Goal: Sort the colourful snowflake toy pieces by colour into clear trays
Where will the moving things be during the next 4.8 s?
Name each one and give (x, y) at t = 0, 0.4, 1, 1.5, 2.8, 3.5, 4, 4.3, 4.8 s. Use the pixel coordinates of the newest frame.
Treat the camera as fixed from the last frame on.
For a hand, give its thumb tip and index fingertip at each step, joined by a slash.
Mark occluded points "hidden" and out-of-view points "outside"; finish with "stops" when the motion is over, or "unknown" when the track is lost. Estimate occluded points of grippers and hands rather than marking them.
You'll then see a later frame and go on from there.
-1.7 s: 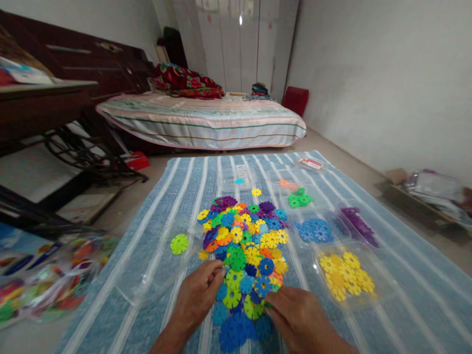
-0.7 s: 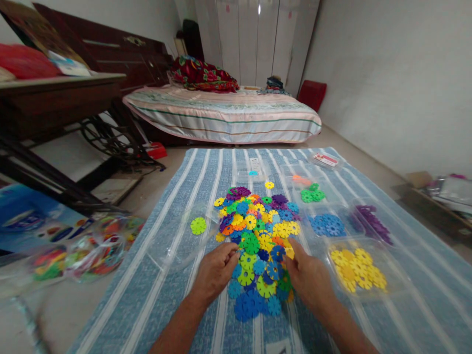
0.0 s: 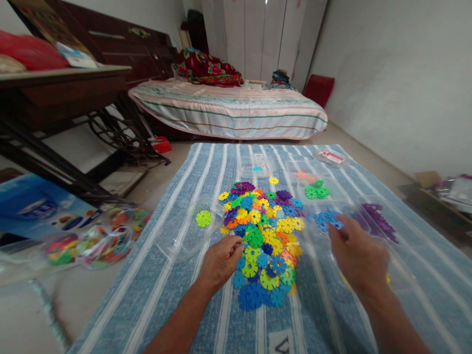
dark blue snowflake piece: hidden hidden hidden hidden (243, 246) (194, 225) (187, 245) stops
left hand: (241, 247)/(243, 246) (242, 248)/(244, 247) (242, 248)/(244, 247) (242, 248)/(244, 247) (243, 250)/(246, 249) (197, 230)/(200, 225) (192, 230)/(193, 231) (215, 238)/(218, 236) (254, 306)/(254, 289)
right hand: (332, 227)/(334, 221) (283, 274)/(280, 270) (282, 250)/(276, 242) (293, 254)/(294, 263) (278, 254)/(279, 262) (283, 275)/(279, 266) unknown

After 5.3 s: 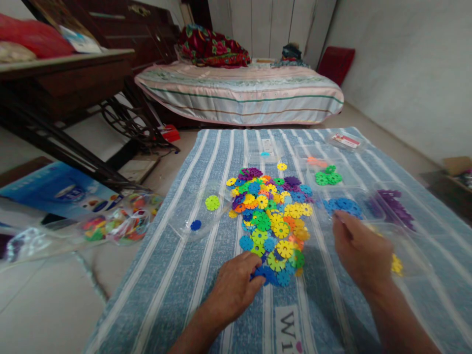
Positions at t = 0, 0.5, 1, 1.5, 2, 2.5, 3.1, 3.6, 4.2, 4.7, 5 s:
blue snowflake piece: (268, 274) (263, 271) (324, 219) hidden hidden hidden hidden hidden hidden hidden hidden
blue snowflake piece: hidden hidden (255, 273) (255, 273) (266, 276) hidden hidden hidden hidden hidden hidden
dark blue snowflake piece: hidden hidden hidden hidden hidden hidden (280, 254) (211, 217) (219, 211) stops
yellow snowflake piece: hidden hidden hidden hidden hidden hidden (283, 246) (372, 234) hidden hidden hidden
left hand: (260, 279)/(260, 276) (259, 273)/(261, 279) (250, 272)/(250, 272) (253, 283)/(252, 279) (259, 284)/(257, 292) (280, 265)/(276, 261) (280, 258)/(277, 260) (213, 223)/(212, 222) (256, 257)/(257, 264) (260, 263)/(264, 261) (261, 263)/(264, 261)
right hand: (334, 223)/(332, 216) (272, 275)/(267, 276) (328, 227)/(326, 224) (278, 273)/(273, 274) (278, 277)/(276, 286) (309, 244)/(304, 234) (290, 254)/(287, 256) (373, 242)/(374, 237) (291, 268)/(290, 268) (276, 271)/(274, 259) (277, 270)/(273, 258)

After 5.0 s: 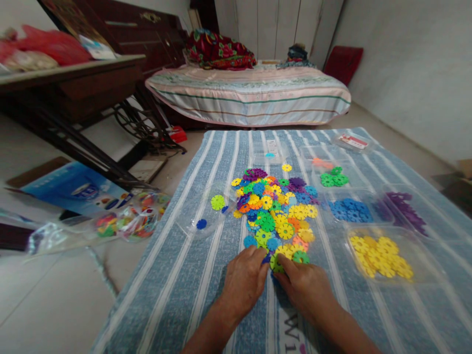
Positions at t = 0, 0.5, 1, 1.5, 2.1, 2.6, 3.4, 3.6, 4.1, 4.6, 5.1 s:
dark blue snowflake piece: (224, 209) (224, 209) (224, 209) (224, 209) (220, 215) (215, 218) (207, 222) stops
lime green snowflake piece: (277, 263) (274, 263) (219, 206) (220, 202) hidden hidden hidden hidden hidden hidden hidden
left hand: (265, 263)/(268, 261) (271, 260)/(274, 258) (217, 209)/(221, 206) (216, 203)/(220, 203) (217, 216)/(219, 218) (223, 224)/(222, 229) (254, 258)/(255, 242) (250, 253)/(253, 246) (245, 240)/(245, 247) (247, 246)/(246, 241) (247, 242)/(245, 247)
right hand: (280, 270)/(277, 258) (278, 272)/(277, 261) (282, 273)/(279, 264) (283, 275)/(279, 267) (283, 275)/(279, 267) (284, 274)/(280, 266) (285, 272)/(280, 265) (285, 272)/(281, 264) (270, 259)/(265, 255) (262, 255)/(258, 257) (264, 250)/(259, 247)

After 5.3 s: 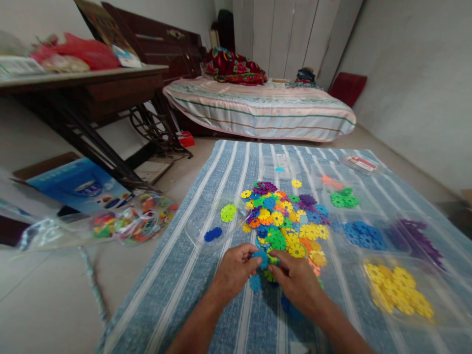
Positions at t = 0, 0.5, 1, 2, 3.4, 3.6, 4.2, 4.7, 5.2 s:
turquoise snowflake piece: (260, 260) (259, 260) (275, 219) (285, 172) hidden hidden hidden hidden hidden
turquoise snowflake piece: (255, 283) (255, 283) (255, 283) (258, 282) (278, 158) hidden hidden hidden hidden
turquoise snowflake piece: hidden hidden hidden hidden hidden (263, 256) (261, 254) (274, 158) hidden
left hand: (261, 260)/(262, 260) (261, 263)/(263, 272) (256, 257)/(258, 264) (252, 257)/(258, 263) (253, 260)/(255, 267) (254, 261)/(257, 266) (253, 261)/(256, 265) stops
right hand: (272, 267)/(265, 257) (267, 267)/(263, 272) (278, 216)/(283, 225) (263, 288)/(261, 284) (281, 166)/(280, 170) (271, 216)/(270, 219) (268, 257)/(266, 258) (280, 160)/(280, 160) (285, 263)/(286, 263)

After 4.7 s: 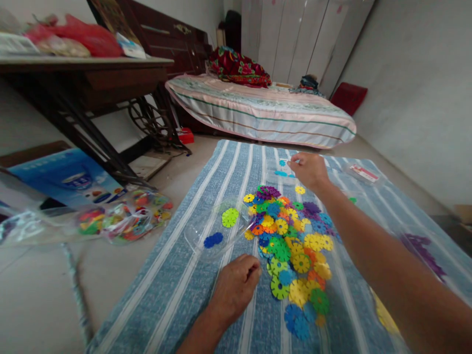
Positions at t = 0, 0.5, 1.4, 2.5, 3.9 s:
lime green snowflake piece: hidden hidden (276, 268) (275, 266) (260, 241)
left hand: (257, 269)/(260, 276) (260, 268)/(262, 273) (258, 268)/(260, 275) (281, 272)/(269, 268) (257, 238)/(256, 246)
right hand: (289, 165)/(288, 166) (290, 275)/(290, 274) (292, 209)/(295, 215) (306, 286)/(300, 286) (308, 288)/(301, 290)

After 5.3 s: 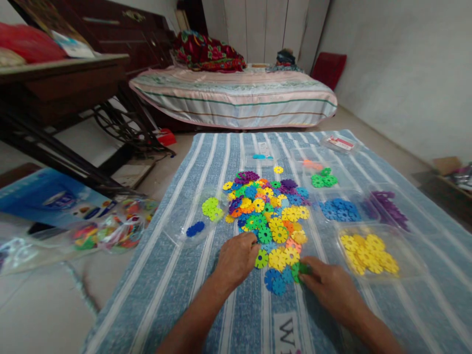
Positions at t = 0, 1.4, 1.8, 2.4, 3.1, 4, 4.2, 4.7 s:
yellow snowflake piece: (278, 260) (278, 259) (297, 251) hidden hidden hidden hidden hidden
turquoise snowflake piece: hidden hidden (277, 291) (277, 291) (279, 288) (273, 271) (269, 179) hidden
left hand: (256, 245)/(255, 252) (254, 252)/(253, 257) (253, 251)/(253, 256) (257, 255)/(256, 263) (270, 293)/(271, 295) (261, 273)/(257, 283) (261, 271)/(256, 282) (257, 266)/(253, 277)
right hand: (303, 275)/(299, 269) (277, 264)/(276, 251) (304, 254)/(305, 262) (298, 281)/(293, 278) (291, 303)/(294, 306) (284, 279)/(281, 283) (269, 185)/(271, 187) (273, 197)/(275, 201)

